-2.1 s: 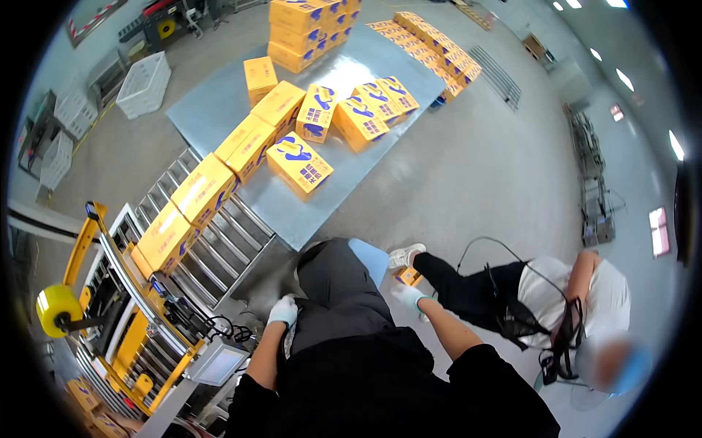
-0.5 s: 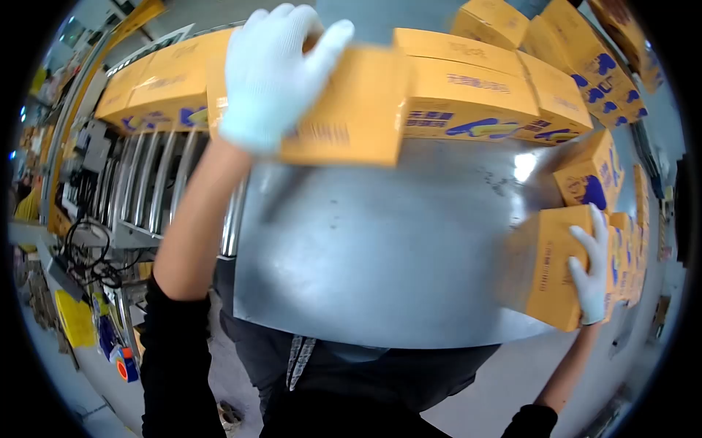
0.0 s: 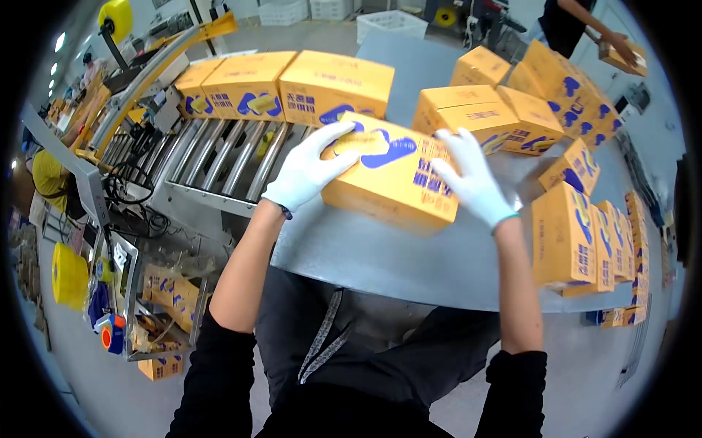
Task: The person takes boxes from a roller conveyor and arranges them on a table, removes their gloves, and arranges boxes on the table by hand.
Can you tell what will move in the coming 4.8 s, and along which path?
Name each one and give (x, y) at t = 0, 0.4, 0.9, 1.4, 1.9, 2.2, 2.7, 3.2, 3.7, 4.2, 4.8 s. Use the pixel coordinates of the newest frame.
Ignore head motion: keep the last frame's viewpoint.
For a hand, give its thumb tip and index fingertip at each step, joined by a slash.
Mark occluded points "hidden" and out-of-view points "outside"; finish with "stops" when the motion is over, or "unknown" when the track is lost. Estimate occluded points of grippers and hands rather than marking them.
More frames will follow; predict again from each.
yellow carton with blue print: (389, 173) (464, 257) (501, 239) (532, 225) (584, 221) stops
yellow carton with blue print: (335, 90) (335, 90) (370, 97) (374, 101) (352, 185) (459, 225) (529, 234) (555, 236) (566, 231) stops
yellow carton with blue print: (247, 85) (247, 85) (247, 85) (247, 85) (247, 85) (247, 85) (365, 93) (374, 104) (417, 203) (456, 234) (531, 210)
yellow carton with blue print: (466, 118) (466, 118) (466, 118) (466, 118) (466, 118) (466, 118) (466, 118) (466, 118) (466, 118) (458, 139) (375, 184)
left hand: (353, 158)/(348, 128) (469, 195)/(460, 187) (390, 62)/(380, 52) (378, 67)/(362, 71) (317, 162)/(302, 152) (437, 173)/(443, 175) (370, 71)/(357, 60) (367, 67)/(350, 67) (331, 143)/(316, 188) (488, 160)/(468, 109) (364, 171)/(369, 151)
right hand: (436, 168)/(444, 136) (433, 290)/(452, 243) (460, 300)/(452, 281) (509, 252)/(504, 235) (368, 189)/(379, 144) (420, 253)/(449, 203) (516, 231)/(528, 189) (535, 217)/(546, 194) (359, 233)/(380, 175) (416, 272)/(445, 204) (497, 202)/(532, 193)

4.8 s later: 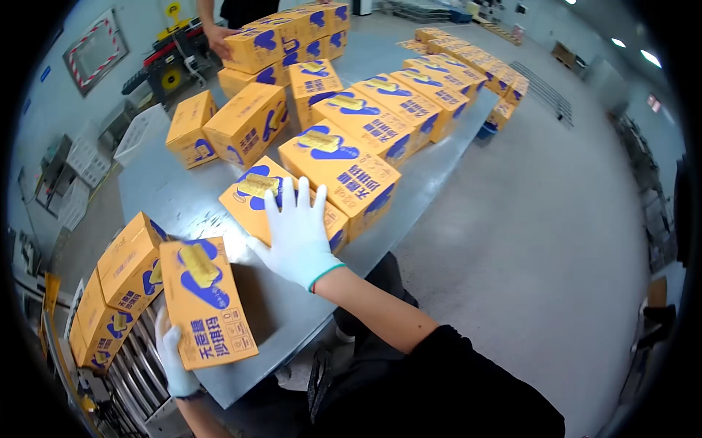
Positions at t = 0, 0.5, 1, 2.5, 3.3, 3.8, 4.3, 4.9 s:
yellow carton with blue print: (280, 208) (286, 206) (293, 201) stops
yellow carton with blue print: (206, 301) (220, 259) (220, 259) (223, 250) (216, 254) (219, 253) (220, 237) (211, 251)
yellow carton with blue print: (134, 263) (134, 263) (163, 318) (198, 303) stops
yellow carton with blue print: (101, 323) (101, 323) (101, 323) (137, 198) (133, 197) (133, 197) (202, 135) (215, 130)
yellow carton with blue print: hidden (78, 338) (78, 338) (78, 338) (111, 263) (138, 226) (180, 173) (184, 166)
yellow carton with blue print: hidden hidden hidden (58, 303) (58, 303) (58, 303) (58, 303) (101, 295)
left hand: (173, 328)/(170, 302) (188, 272)/(179, 257) (136, 313)/(138, 318) (155, 251)/(145, 228) (120, 270)/(112, 222) (121, 235)/(113, 236) (178, 171)/(164, 179) (131, 305)/(120, 263)
right hand: (255, 236)/(274, 189) (241, 291)/(226, 250) (242, 287)/(228, 249) (238, 299)/(223, 261) stops

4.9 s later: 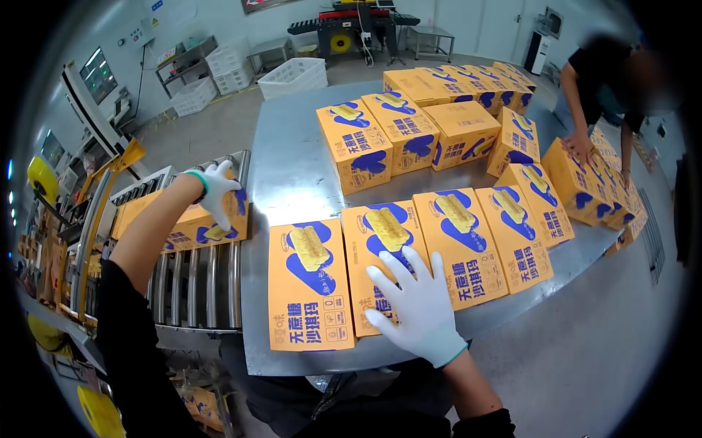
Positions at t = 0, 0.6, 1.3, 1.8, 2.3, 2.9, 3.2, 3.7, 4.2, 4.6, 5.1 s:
yellow carton with blue print: (535, 203) (535, 203) (576, 225) (626, 207) (626, 207) hidden hidden hidden hidden hidden hidden
yellow carton with blue print: (514, 237) (514, 237) (557, 257) (616, 211) (616, 211) hidden hidden hidden hidden hidden hidden
yellow carton with blue print: (461, 246) (461, 246) (510, 265) (605, 215) (605, 215) hidden hidden hidden hidden hidden hidden
yellow carton with blue print: (386, 263) (420, 271) (466, 284) (589, 220) (589, 220) hidden hidden hidden hidden hidden hidden
yellow carton with blue print: (310, 285) (310, 285) (372, 300) (548, 240) (565, 232) stops
yellow carton with blue print: (203, 217) (322, 167) stops
yellow carton with blue print: (134, 219) (134, 219) (134, 219) (134, 219) (134, 219) (134, 219) (260, 276) (279, 333) (447, 301) (450, 276) (498, 257)
yellow carton with blue print: hidden hidden hidden (178, 229) (178, 229) (178, 229) (178, 229) (171, 276) (208, 335) (432, 284) (476, 290)
left hand: (222, 234)/(233, 186) (245, 259)/(247, 246) (315, 300)/(318, 299) (535, 244)/(526, 251) (355, 382)/(352, 377) (360, 370)/(354, 364) (222, 344)/(247, 335) (174, 213)/(170, 226) (172, 322)/(185, 307) (402, 279)/(365, 256) (240, 153)/(233, 144)
right hand: (370, 312)/(377, 270) (373, 312)/(384, 271) (579, 222)/(581, 233) (583, 240)/(581, 222) (463, 219)/(457, 208) (266, 182)/(272, 154) (267, 313)/(238, 243) (314, 381)/(295, 318) (450, 298)/(481, 257) (480, 280)/(501, 247) (521, 255)/(537, 233)

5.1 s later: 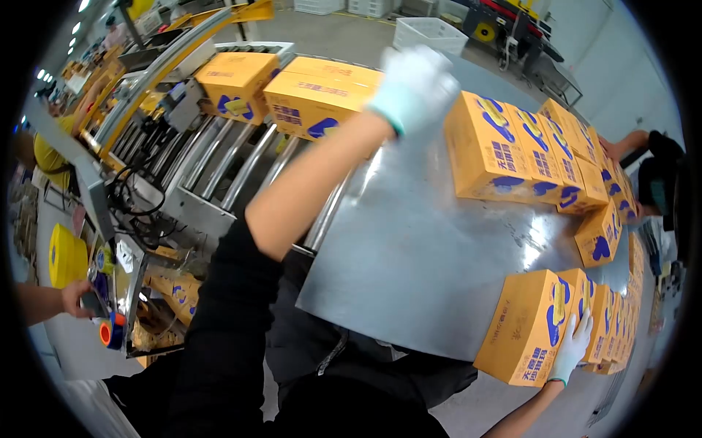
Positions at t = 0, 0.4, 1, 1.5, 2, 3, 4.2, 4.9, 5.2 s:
yellow carton with blue print: (488, 146) (488, 146) (488, 146) (488, 146) (495, 157) (525, 279) (541, 282) (558, 295) (566, 304)
yellow carton with blue print: (576, 312) (580, 305) (569, 330) (585, 323) (595, 323) stops
yellow carton with blue print: (526, 326) (526, 326) (515, 334) (541, 312) (570, 306) (579, 311) stops
yellow carton with blue print: (324, 99) (315, 173) (503, 311) (523, 291) (556, 292) stops
yellow carton with blue print: (238, 84) (238, 84) (238, 84) (238, 84) (238, 84) (238, 84) (435, 241) (422, 232) (441, 240)
yellow carton with blue print: hidden hidden hidden hidden (247, 77) (247, 77) (354, 100) (369, 183) (381, 188)
left hand: (454, 83)/(443, 69) (308, 128)/(297, 126) (493, 268)/(491, 268) (501, 284)/(495, 260) (523, 130)/(512, 107) (501, 139)/(492, 113) (429, 94)/(429, 71) (334, 208)/(344, 172) (350, 227)/(351, 187)
right hand: (574, 319)/(589, 311) (575, 308)/(585, 298) (540, 369)/(569, 347) (538, 368)/(570, 341) (541, 339)/(568, 318) (467, 339)/(481, 301) (463, 331)/(493, 297) (462, 332)/(492, 297) (458, 333)/(493, 302)

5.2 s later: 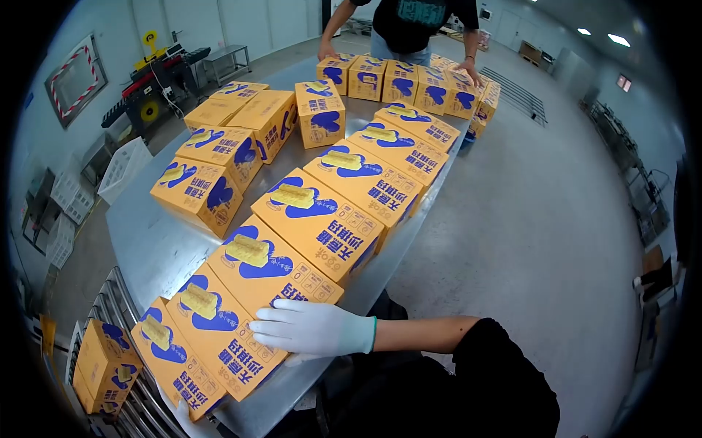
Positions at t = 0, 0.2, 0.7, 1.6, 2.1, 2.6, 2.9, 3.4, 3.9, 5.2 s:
yellow carton with blue print: (196, 194) (196, 194) (196, 194) (196, 194) (196, 194) (196, 194) (196, 194) (199, 199) (200, 235) (220, 320)
yellow carton with blue print: (274, 274) (276, 272) (284, 275) (387, 129) (387, 129) hidden hidden hidden hidden hidden
yellow carton with blue print: (318, 222) (318, 222) (331, 211) hidden hidden hidden hidden hidden hidden hidden
yellow carton with blue print: (225, 326) (224, 326) (244, 312) (402, 133) stops
yellow carton with blue print: (175, 356) (176, 358) (204, 351) (353, 171) (366, 160) stops
yellow carton with blue print: (107, 365) (107, 365) (107, 365) (138, 314) (214, 355) (312, 215) (331, 193) stops
yellow carton with blue print: hidden hidden hidden (105, 371) (114, 355) (162, 381) (239, 316) (291, 245) (292, 244) (310, 240)
yellow carton with blue print: hidden hidden hidden hidden (97, 389) (97, 389) (97, 389) (97, 389) (97, 389) (151, 405)
left hand: (183, 404)/(167, 380) (183, 402)/(165, 381) (207, 390)/(190, 368) (114, 292)/(105, 292) (110, 324)/(107, 320) (114, 388)/(107, 378) (221, 328)/(195, 313) (198, 167)/(182, 162) (186, 206)/(179, 190) (140, 414)/(129, 404)
right hand: (288, 362)/(259, 334) (285, 362)/(259, 334) (277, 381)/(265, 348) (364, 193)/(352, 170) (242, 376)/(204, 345) (301, 223)/(291, 185) (264, 337)/(237, 297) (289, 294)/(265, 261) (290, 296)/(268, 263) (257, 371)/(238, 333)

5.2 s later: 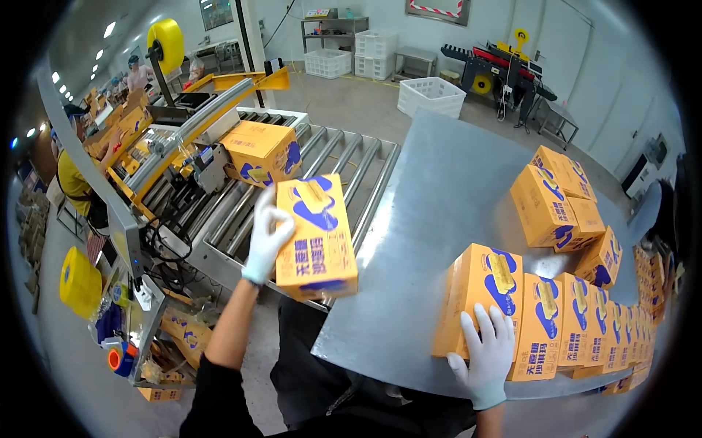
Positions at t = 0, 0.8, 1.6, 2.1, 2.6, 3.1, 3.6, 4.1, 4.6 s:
yellow carton with blue print: (483, 301) (484, 325) (501, 329) (510, 335) (551, 314) (597, 341) (602, 337) stops
yellow carton with blue print: (596, 326) (596, 326) (596, 326) (596, 326) (615, 314) (630, 327) hidden hidden hidden
yellow carton with blue print: (571, 321) (571, 321) (571, 321) (571, 321) (595, 314) (619, 328) hidden hidden hidden
yellow carton with blue print: (535, 326) (535, 326) (535, 326) (535, 326) (575, 323) (612, 336) (620, 334) (620, 334) hidden
yellow carton with blue print: (315, 235) (440, 293) (451, 292) (451, 295) (499, 297) (564, 328) (589, 334) stops
yellow carton with blue print: (261, 153) (261, 153) (261, 153) (261, 153) (261, 153) (359, 179) (437, 283) (535, 318) (573, 329)
yellow carton with blue print: hidden hidden (285, 158) (285, 158) (285, 158) (285, 158) (285, 158) (285, 158) (345, 174)
left hand: (291, 220)/(292, 202) (380, 296)/(393, 280) (382, 296)/(397, 288) (382, 301)/(395, 291) (439, 341)/(441, 307) (444, 178)/(455, 165) (428, 287)/(433, 278) (492, 288)/(498, 275) (366, 141)/(357, 127)
right hand: (446, 352)/(469, 318) (496, 270)/(504, 270) (501, 272)/(505, 271) (502, 272)/(508, 272) (473, 328)/(493, 294) (535, 333)/(540, 312) (519, 321)/(533, 298) (524, 321)/(546, 291) (560, 331)/(578, 304)

